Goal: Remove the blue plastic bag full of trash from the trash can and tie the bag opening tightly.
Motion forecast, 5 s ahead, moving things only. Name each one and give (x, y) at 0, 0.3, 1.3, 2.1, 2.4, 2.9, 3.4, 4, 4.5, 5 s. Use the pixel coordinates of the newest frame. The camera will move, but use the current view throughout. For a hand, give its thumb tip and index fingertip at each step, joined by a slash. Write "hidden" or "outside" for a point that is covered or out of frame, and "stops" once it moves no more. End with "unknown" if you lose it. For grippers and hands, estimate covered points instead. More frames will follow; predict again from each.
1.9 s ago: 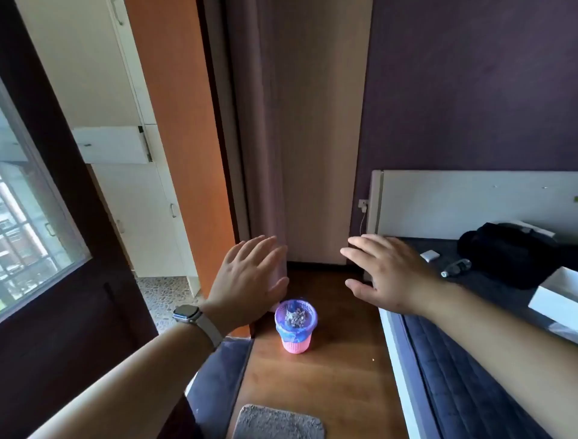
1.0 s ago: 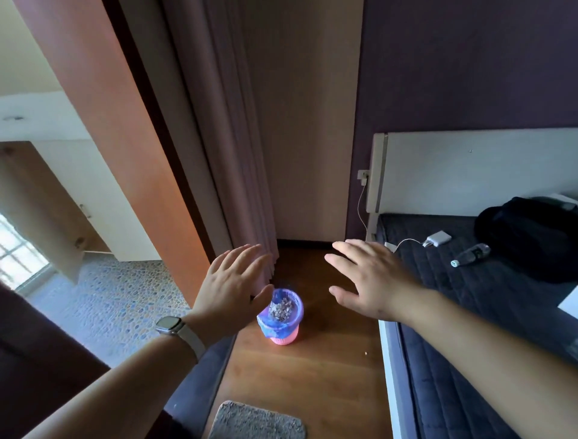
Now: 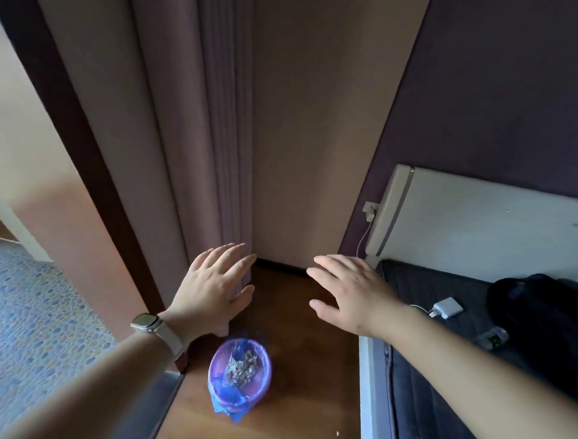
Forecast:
blue plastic trash bag: (240, 373) (240, 373) (240, 373) (240, 373) (240, 373) (240, 372) (240, 373) (240, 360) (241, 352) (234, 342)
left hand: (249, 288)/(248, 260) (212, 268)/(209, 244) (241, 269)/(223, 266) (241, 366)/(230, 370) (241, 385)/(228, 388) (230, 412)/(222, 422) (233, 409)/(234, 411) (227, 379)/(229, 379) (224, 355)/(225, 353) (208, 349)/(210, 346)
right hand: (314, 300)/(313, 272) (267, 259)/(264, 238) (257, 248)/(242, 247) (254, 324)/(246, 322) (259, 332)/(251, 328) (255, 337)/(247, 327) (254, 334)/(252, 331) (249, 333)/(249, 332) (244, 332)/(244, 332) (232, 318)/(231, 318)

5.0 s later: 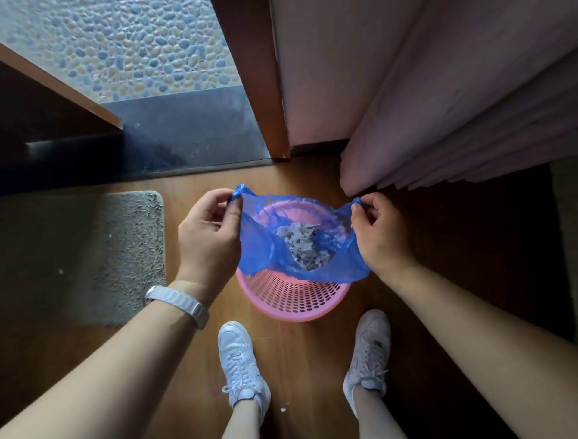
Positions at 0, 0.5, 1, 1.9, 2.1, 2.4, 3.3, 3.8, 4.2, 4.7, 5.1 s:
blue plastic trash bag: (300, 241) (307, 243) (272, 318) hidden hidden hidden hidden hidden hidden hidden hidden
left hand: (237, 197)/(242, 199) (265, 203)/(269, 206) (187, 275)/(189, 274) unknown
right hand: (355, 205)/(353, 202) (357, 214)/(358, 217) (371, 278)/(373, 280) unknown

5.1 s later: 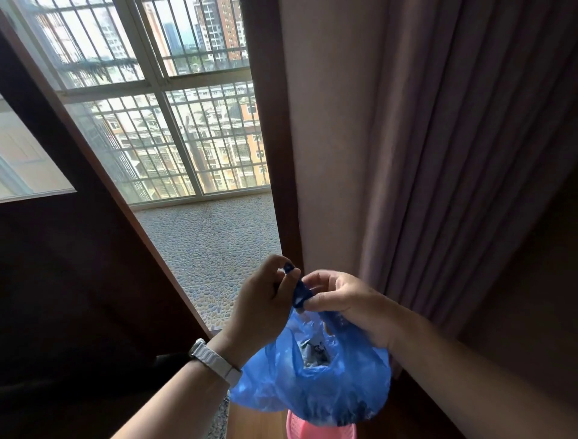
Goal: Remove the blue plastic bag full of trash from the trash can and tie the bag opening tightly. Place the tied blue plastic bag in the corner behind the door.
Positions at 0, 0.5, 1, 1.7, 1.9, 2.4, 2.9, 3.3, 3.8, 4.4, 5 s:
blue plastic trash bag: (318, 369) (311, 355) (307, 347) (299, 316) (296, 328) (332, 360) (284, 361) (185, 376) (85, 419) outside outside
left hand: (297, 273)/(296, 274) (297, 270)/(296, 275) (286, 272)/(288, 274) (228, 283)/(229, 282) (261, 268)/(259, 268) (302, 278)/(302, 262) (253, 287)/(255, 286) (160, 288)/(155, 288) (29, 316)/(28, 317) outside outside
right hand: (305, 312)/(296, 295) (303, 283)/(298, 272) (317, 260)/(309, 260) (365, 255)/(363, 266) (331, 257)/(328, 264) (293, 265)/(296, 265) (265, 341)/(254, 291) (209, 351)/(201, 340) (115, 367)/(129, 355) outside outside

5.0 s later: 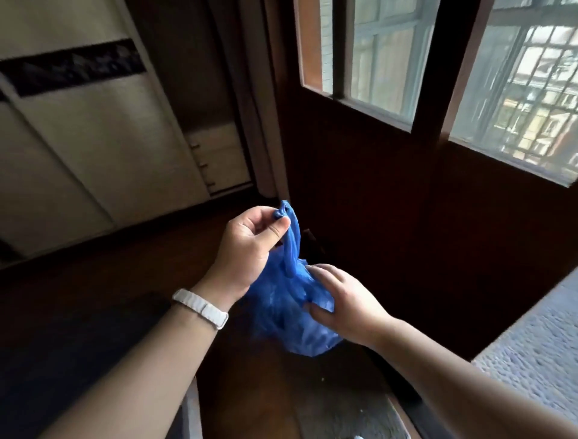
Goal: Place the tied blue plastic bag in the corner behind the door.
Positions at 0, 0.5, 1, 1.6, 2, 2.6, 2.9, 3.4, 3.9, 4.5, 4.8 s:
blue plastic trash bag: (289, 308) (247, 253) (179, 218) (158, 191) (143, 158) (107, 154) (74, 152) (32, 155) outside outside outside
left hand: (286, 219)/(289, 221) (230, 189)/(231, 187) (165, 170)/(165, 167) (143, 148)/(143, 146) (126, 127)/(127, 126) (81, 125)/(81, 123) (48, 126)/(49, 124) (0, 132)/(3, 131) outside outside outside
right hand: (304, 305)/(306, 268) (262, 252)/(258, 227) (198, 218)/(195, 200) (174, 188)/(172, 176) (155, 162)/(149, 153) (116, 155)/(106, 149) (83, 154)/(72, 148) (37, 154)/(28, 153) outside outside outside

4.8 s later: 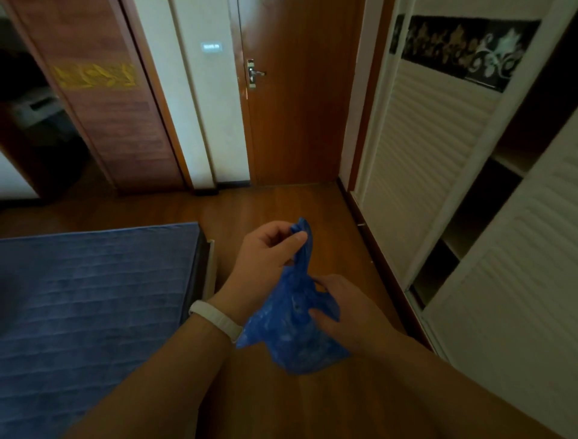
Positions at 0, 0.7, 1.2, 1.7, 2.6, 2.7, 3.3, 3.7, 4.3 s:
blue plastic trash bag: (294, 324) (249, 245) (244, 197) (232, 185) (220, 155) (219, 150) (226, 140) (226, 138) (222, 148)
left hand: (303, 232)/(307, 236) (251, 147)/(253, 147) (240, 110)/(242, 106) (218, 103)/(220, 103) (212, 84)/(213, 86) (214, 81)/(215, 81) (221, 77)/(222, 76) (214, 82)/(214, 80) (212, 98)/(213, 97)
right hand: (307, 305)/(307, 275) (260, 195)/(257, 182) (250, 152)/(246, 142) (228, 136)/(226, 130) (219, 111)/(217, 107) (220, 108)/(218, 103) (226, 99)/(225, 98) (221, 100)/(220, 100) (217, 112)/(217, 115)

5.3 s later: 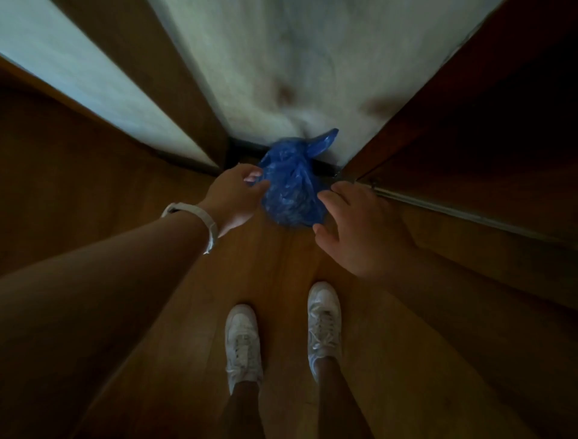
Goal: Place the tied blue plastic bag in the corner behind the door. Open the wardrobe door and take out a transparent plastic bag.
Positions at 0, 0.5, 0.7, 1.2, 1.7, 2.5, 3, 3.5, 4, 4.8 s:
left hand: (269, 177)/(267, 170) (185, 146)/(196, 49) unknown
right hand: (313, 222)/(321, 190) (323, 197)/(352, 112) unknown

